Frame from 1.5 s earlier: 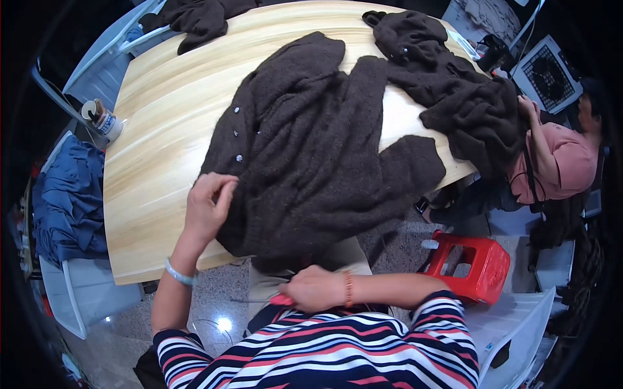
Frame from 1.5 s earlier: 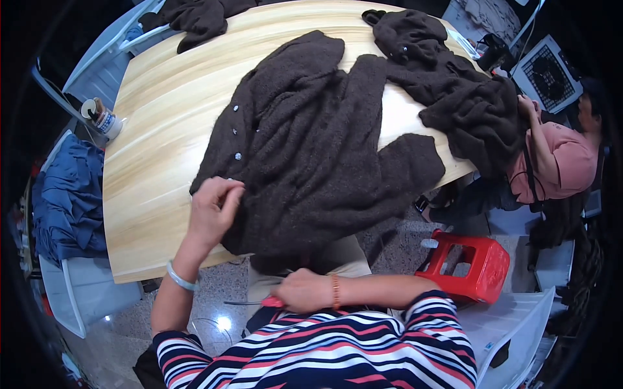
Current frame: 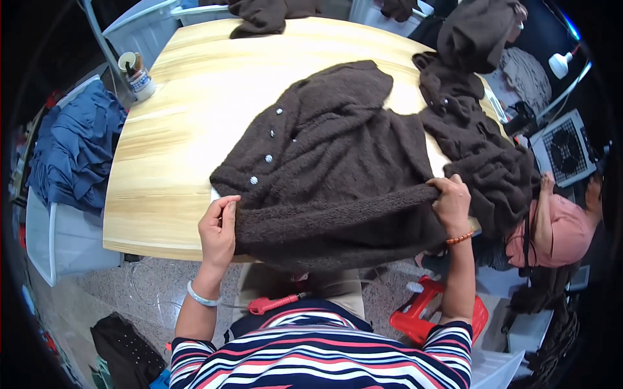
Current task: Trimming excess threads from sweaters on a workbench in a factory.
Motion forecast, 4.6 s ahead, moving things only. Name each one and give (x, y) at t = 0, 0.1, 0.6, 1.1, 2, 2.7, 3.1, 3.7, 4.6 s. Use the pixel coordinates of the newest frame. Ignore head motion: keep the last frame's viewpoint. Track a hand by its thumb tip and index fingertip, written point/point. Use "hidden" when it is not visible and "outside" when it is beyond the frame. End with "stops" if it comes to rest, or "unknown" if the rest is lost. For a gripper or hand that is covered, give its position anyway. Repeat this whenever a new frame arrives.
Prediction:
dark brown buttoned sweater: (336, 170) (332, 166) (316, 160) (304, 168) (303, 172) (321, 176) (330, 181) stops
left hand: (235, 205)/(239, 199) (242, 198)/(241, 188) (262, 184)/(258, 168) (225, 185)/(224, 176) (224, 185)/(217, 166) (247, 213)/(241, 209) (262, 247)/(261, 231) (271, 238)/(268, 225) (271, 240)/(268, 233)
right hand: (437, 194)/(429, 183) (441, 175)/(433, 165) (320, 108)/(302, 91) (318, 132)/(305, 118) (336, 110)/(331, 100) (423, 175)/(422, 167) (437, 204)/(437, 190) (382, 223)/(387, 197) (278, 253)/(283, 247)

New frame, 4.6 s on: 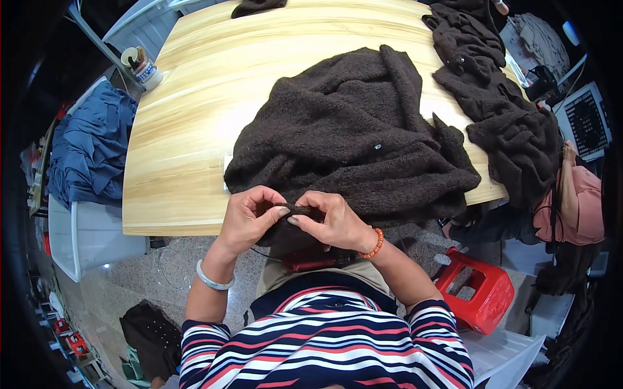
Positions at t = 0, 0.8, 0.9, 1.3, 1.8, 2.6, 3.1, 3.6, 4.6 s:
dark brown buttoned sweater: (343, 144) (352, 144) (354, 145) (348, 140) (368, 142) (356, 135) (340, 135) (330, 120) (340, 138)
left hand: (286, 208)/(283, 201) (276, 141)/(275, 141) (276, 143)/(276, 144) (286, 164)/(289, 171) (283, 185)/(272, 193) (278, 190)/(265, 208) (290, 188)/(280, 200) (286, 191)/(285, 181) (300, 184)/(298, 179)
right hand: (294, 221)/(300, 214) (299, 220)/(301, 213) (300, 220)/(301, 213) (299, 216)/(297, 206) (292, 210)/(295, 197) (289, 203)/(289, 197) (291, 200)/(288, 187) (292, 191)/(289, 179) (316, 194)/(310, 186)

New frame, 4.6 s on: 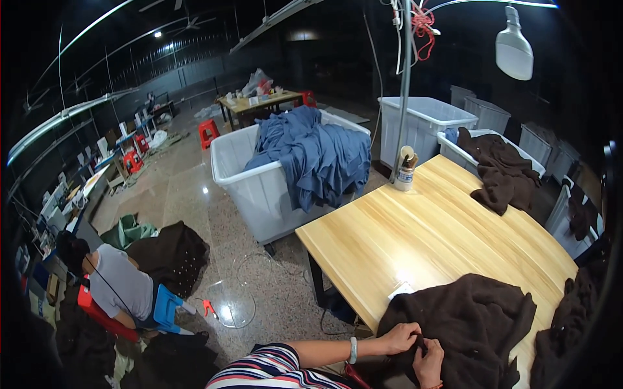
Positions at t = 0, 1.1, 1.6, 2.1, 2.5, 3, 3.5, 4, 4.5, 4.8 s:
dark brown buttoned sweater: (462, 331) (455, 343) (460, 334) (465, 335) (465, 336) (465, 335) (464, 339) (464, 341) (465, 340) (468, 345)
left hand: (415, 335)/(417, 332) (418, 340)/(421, 340) (409, 339)/(411, 339) (410, 351)/(431, 340) (404, 350)/(407, 345) (399, 350)/(405, 346) (421, 337)/(425, 334) (417, 341)/(418, 337) (420, 342)/(418, 340) (422, 336)/(422, 336)
right hand: (419, 348)/(422, 341) (427, 351)/(427, 345) (413, 345)/(413, 345) (419, 355)/(423, 350) (420, 352)/(418, 351) (411, 358)/(415, 351) (407, 358)/(411, 353) (408, 355)/(414, 350) (411, 352)/(418, 348) (418, 346)/(429, 339)

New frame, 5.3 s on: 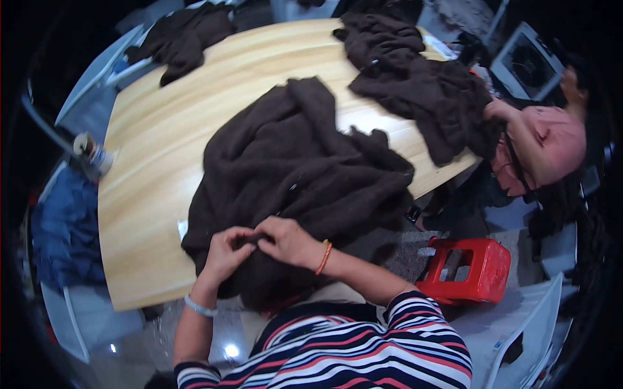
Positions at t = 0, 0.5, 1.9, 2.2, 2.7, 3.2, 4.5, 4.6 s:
dark brown buttoned sweater: (292, 187) (280, 185) (279, 184) (280, 187) (277, 187) (276, 190) (282, 184) (281, 184)
left hand: (252, 247)/(254, 235) (254, 241)/(256, 236) (254, 247)/(251, 237) (236, 250)/(229, 240) (266, 251)/(262, 250) (261, 254)/(260, 245) (256, 228)/(259, 227) (257, 227)/(259, 226)
right hand: (260, 242)/(257, 233) (265, 243)/(261, 235) (258, 241)/(264, 239) (283, 240)/(284, 235) (274, 240)/(275, 241) (270, 250)/(268, 243) (267, 235)/(263, 224) (267, 235)/(263, 223)

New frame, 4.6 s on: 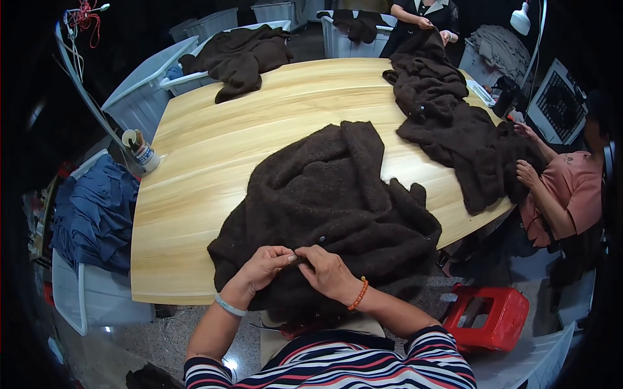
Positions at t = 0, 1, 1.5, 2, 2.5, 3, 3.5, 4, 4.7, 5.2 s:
dark brown buttoned sweater: (323, 219) (318, 222) (320, 222) (319, 221) (318, 222) (319, 223) (319, 223) (319, 223) (318, 224) (315, 229)
left hand: (293, 256)/(295, 255) (291, 265)/(293, 261) (292, 268)/(293, 265) (291, 265)/(291, 261) (291, 263)/(293, 260) (293, 264)/(295, 262) (292, 268)/(294, 265) (291, 269)/(292, 267) (272, 267)/(272, 260) (304, 288)/(303, 281)
right hand: (302, 264)/(300, 253) (308, 267)/(303, 259) (314, 266)/(305, 260) (311, 269)/(303, 257) (307, 267)/(302, 261) (311, 266)/(303, 262) (312, 270)/(306, 268) (305, 271)/(306, 269) (320, 276)/(321, 272) (317, 283)/(314, 276)

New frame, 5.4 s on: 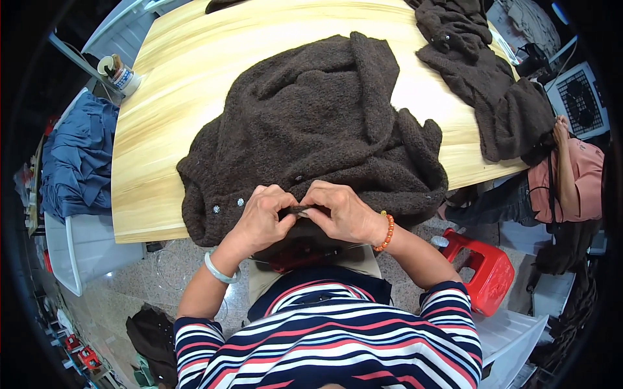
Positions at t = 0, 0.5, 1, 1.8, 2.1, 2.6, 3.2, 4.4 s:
dark brown buttoned sweater: (313, 144) (325, 139) (325, 142) (320, 144) (320, 147) (313, 147) (305, 144) (307, 146)
left hand: (291, 216)/(291, 208) (291, 174)/(286, 172) (283, 177)/(284, 180) (276, 183)/(278, 187) (281, 183)/(283, 188) (285, 178)/(288, 183) (286, 181)/(289, 187) (284, 196)/(286, 190)
right hand: (310, 213)/(307, 206) (301, 209)/(296, 201) (289, 191)/(290, 181) (289, 195)/(286, 184) (289, 199)/(289, 186) (305, 198)/(299, 190) stops

